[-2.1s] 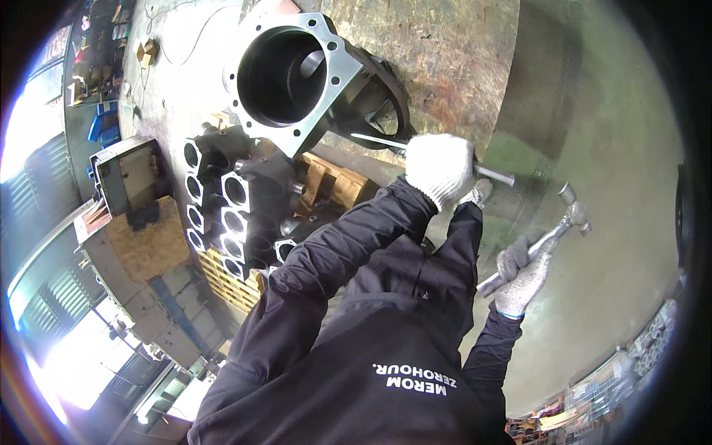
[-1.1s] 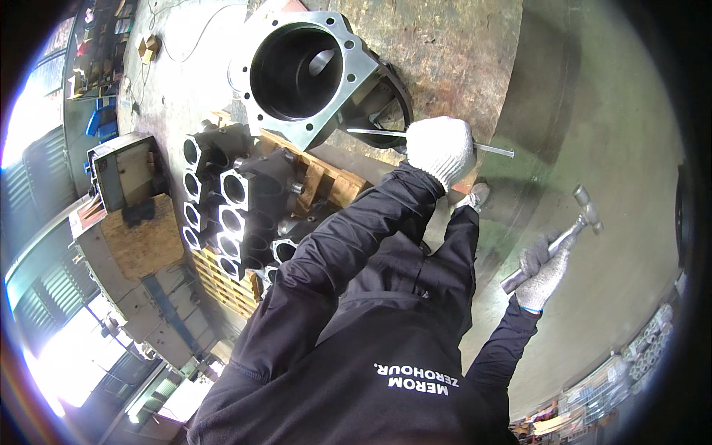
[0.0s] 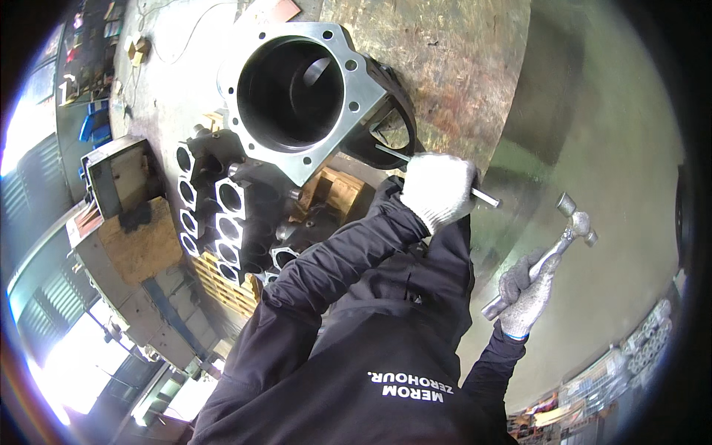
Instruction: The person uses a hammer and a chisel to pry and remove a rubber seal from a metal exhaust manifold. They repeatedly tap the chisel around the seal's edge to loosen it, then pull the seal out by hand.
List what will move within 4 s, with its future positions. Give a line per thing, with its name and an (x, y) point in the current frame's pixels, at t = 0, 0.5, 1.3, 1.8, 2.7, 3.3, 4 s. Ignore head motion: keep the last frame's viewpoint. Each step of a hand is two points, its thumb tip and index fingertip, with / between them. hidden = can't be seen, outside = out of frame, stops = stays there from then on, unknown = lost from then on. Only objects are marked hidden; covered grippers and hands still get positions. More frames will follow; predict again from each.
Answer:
ball-peen hammer: (550, 256) (567, 302) (519, 258) (566, 300) (591, 335) (583, 331) (498, 242)
long flat steel chisel: (438, 174) (448, 166) (444, 170) (441, 177) (446, 161) (445, 169) (437, 157)
left hand: (470, 191)/(462, 184) (479, 172)/(473, 174) (480, 184)/(468, 176) (472, 189)/(464, 182) (473, 174)/(467, 166) (474, 174)/(467, 174) (467, 168)/(461, 163)
right hand: (557, 261)/(535, 259) (578, 309)/(563, 296) (530, 267)/(515, 257) (576, 300)/(564, 273) (603, 340)/(588, 328) (592, 339)/(572, 334) (508, 242)/(483, 256)

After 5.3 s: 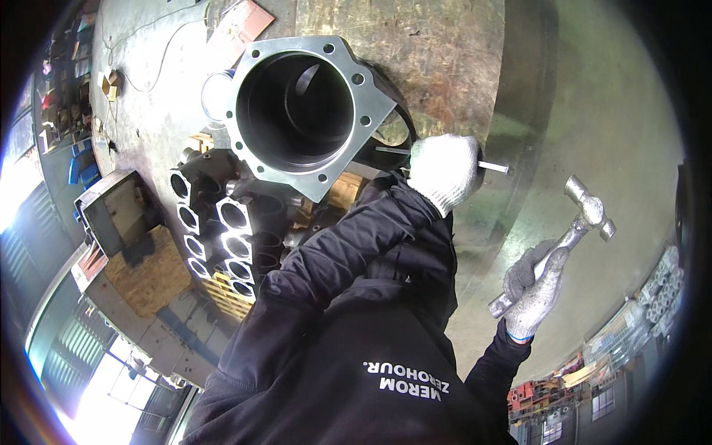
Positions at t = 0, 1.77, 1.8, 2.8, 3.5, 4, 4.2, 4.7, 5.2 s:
ball-peen hammer: (556, 250) (606, 279) (601, 278) (564, 226) (519, 208) (581, 232) (612, 262) (610, 271) (569, 254)
long flat steel chisel: (443, 157) (440, 150) (440, 148) (434, 145) (435, 142) (431, 144) (444, 159) (438, 161) (483, 206)
left hand: (475, 166)/(466, 160) (471, 155)/(463, 153) (470, 154)/(462, 151) (466, 149)/(458, 146) (464, 146)/(458, 144) (459, 144)/(454, 142) (473, 168)/(467, 162) (467, 170)/(458, 165) (515, 242)/(510, 234)
right hand: (562, 258)/(537, 259) (617, 285)/(602, 266) (613, 283)/(599, 264) (569, 232)/(541, 217) (535, 216)/(500, 208) (590, 228)/(559, 213) (625, 271)/(604, 251) (617, 280)/(595, 266) (560, 253)/(549, 255)

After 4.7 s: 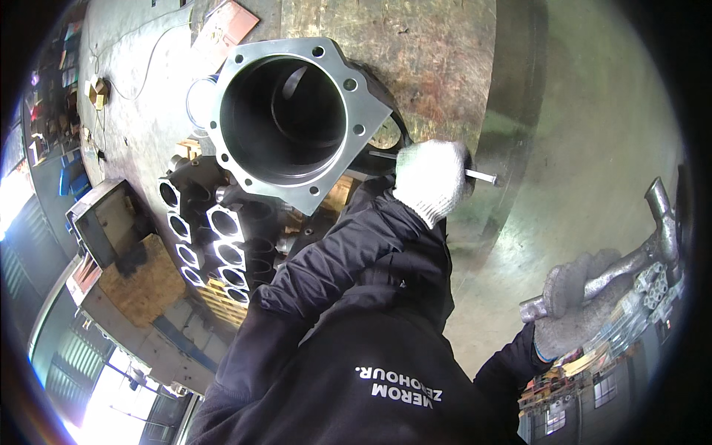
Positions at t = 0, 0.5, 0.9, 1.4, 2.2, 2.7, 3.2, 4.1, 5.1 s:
ball-peen hammer: (612, 273) (569, 254) (533, 181) (546, 198) (559, 172) (560, 213) (601, 232) (518, 203) (560, 212)
long flat steel chisel: (434, 164) (481, 208) (460, 163) (466, 173) (440, 152) (434, 154) (434, 143) stops
left hand: (464, 172)/(454, 167) (514, 243)/(509, 236) (496, 180)/(489, 176) (509, 196)/(501, 190) (475, 161)/(465, 158) (469, 153)/(462, 157) (472, 140)/(463, 143) (463, 144)/(456, 144) (472, 142)/(463, 145)
right hand: (619, 281)/(597, 269) (560, 253)/(548, 254) (510, 187)/(521, 189) (530, 200)/(532, 198) (564, 176)/(544, 172) (575, 212)/(556, 207) (609, 228)/(591, 221) (532, 187)/(506, 207) (583, 204)/(557, 202)

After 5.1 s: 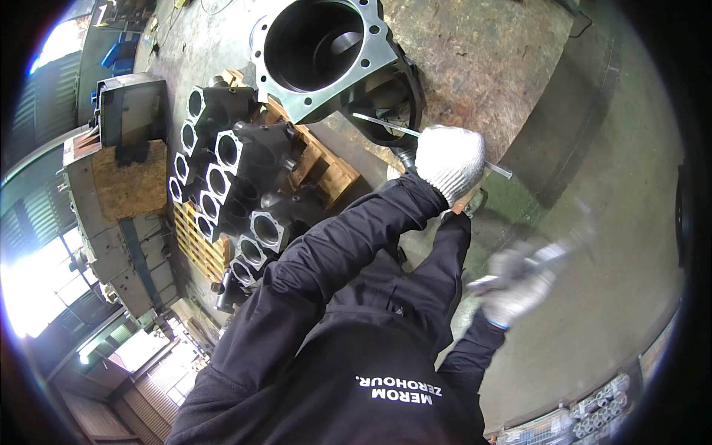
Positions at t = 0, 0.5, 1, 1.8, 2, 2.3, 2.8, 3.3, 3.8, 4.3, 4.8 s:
ball-peen hammer: (537, 258) (547, 252) (541, 246) (522, 188) (512, 177) (495, 154) (482, 153) (521, 262) (499, 216) (440, 260) (420, 284)
long flat steel chisel: (434, 139) (443, 140) (460, 188) (460, 144) (447, 150) (429, 141) (421, 136) (465, 205) (428, 164) (417, 170) (403, 165)
left hand: (475, 154)/(465, 152) (477, 153)/(467, 148) (504, 233)/(497, 224) (495, 179)/(497, 169) (468, 199)/(449, 186) (459, 159)/(449, 144) (459, 151)/(447, 147) (499, 244)/(494, 233) (453, 177)/(458, 188) (416, 159)/(434, 188) (409, 142)/(417, 180)
right hand: (565, 259)/(538, 247) (566, 253)/(538, 251) (524, 240)/(521, 250) (512, 182)/(509, 186) (493, 178)/(493, 181) (477, 157)/(478, 159) (469, 158)/(469, 160) (508, 256)/(507, 258) (460, 219)/(471, 228) (406, 263)/(429, 262) (415, 289)/(423, 286)

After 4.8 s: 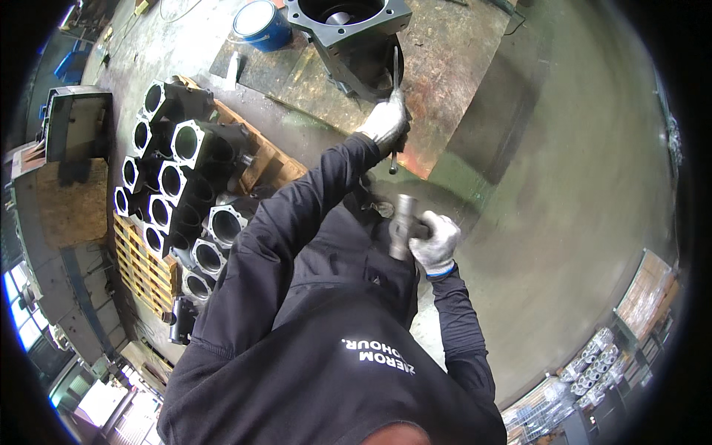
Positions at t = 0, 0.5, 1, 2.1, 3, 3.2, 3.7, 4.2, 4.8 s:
ball-peen hammer: (417, 230) (398, 272) (417, 238) (396, 234) (408, 215) (430, 206) (417, 233) (439, 214) (489, 163)
long flat steel chisel: (395, 109) (395, 106) (390, 122) (387, 111) (391, 114) (394, 114) (394, 121) (395, 116) (444, 119)
left hand: (400, 89)/(407, 122) (406, 89)/(407, 118) (394, 105)/(395, 134) (392, 93)/(396, 129) (397, 104)/(399, 126) (397, 108)/(400, 127) (404, 110)/(402, 132) (398, 87)/(405, 114) (449, 126)/(455, 136)
right hand: (413, 237)/(421, 231) (395, 248)/(409, 251) (417, 225)/(430, 235) (402, 220)/(408, 220) (414, 206)/(420, 204) (427, 201)/(434, 202) (421, 229)/(429, 226) (440, 210)/(450, 216) (471, 171)/(466, 165)

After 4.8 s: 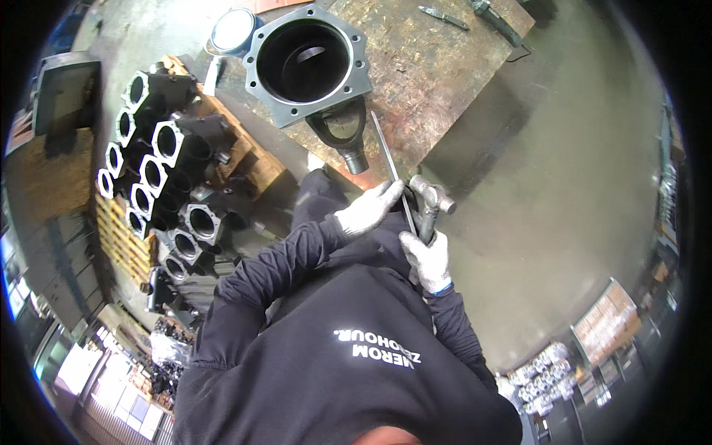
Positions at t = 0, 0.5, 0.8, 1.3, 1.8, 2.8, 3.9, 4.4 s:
ball-peen hammer: (426, 228) (493, 237) (489, 255) (496, 251) (508, 163) (436, 169) (441, 165) (447, 176)
long flat steel chisel: (395, 178) (467, 198) (468, 219) (472, 212) (484, 144) (393, 151) (358, 134) (360, 128)
left hand: (397, 188)/(405, 190) (325, 152)/(327, 140) (317, 125)/(315, 120) (352, 103)/(354, 99) (330, 122)/(331, 114) (380, 191)/(368, 189) (369, 128)/(372, 128) (362, 117)/(374, 130)
right hand: (405, 236)/(405, 224) (478, 241)/(472, 234) (475, 254)/(472, 252) (482, 247)/(482, 245) (496, 160)/(494, 161) (426, 183)/(420, 170) (444, 155)/(439, 156) (458, 164)/(445, 166)

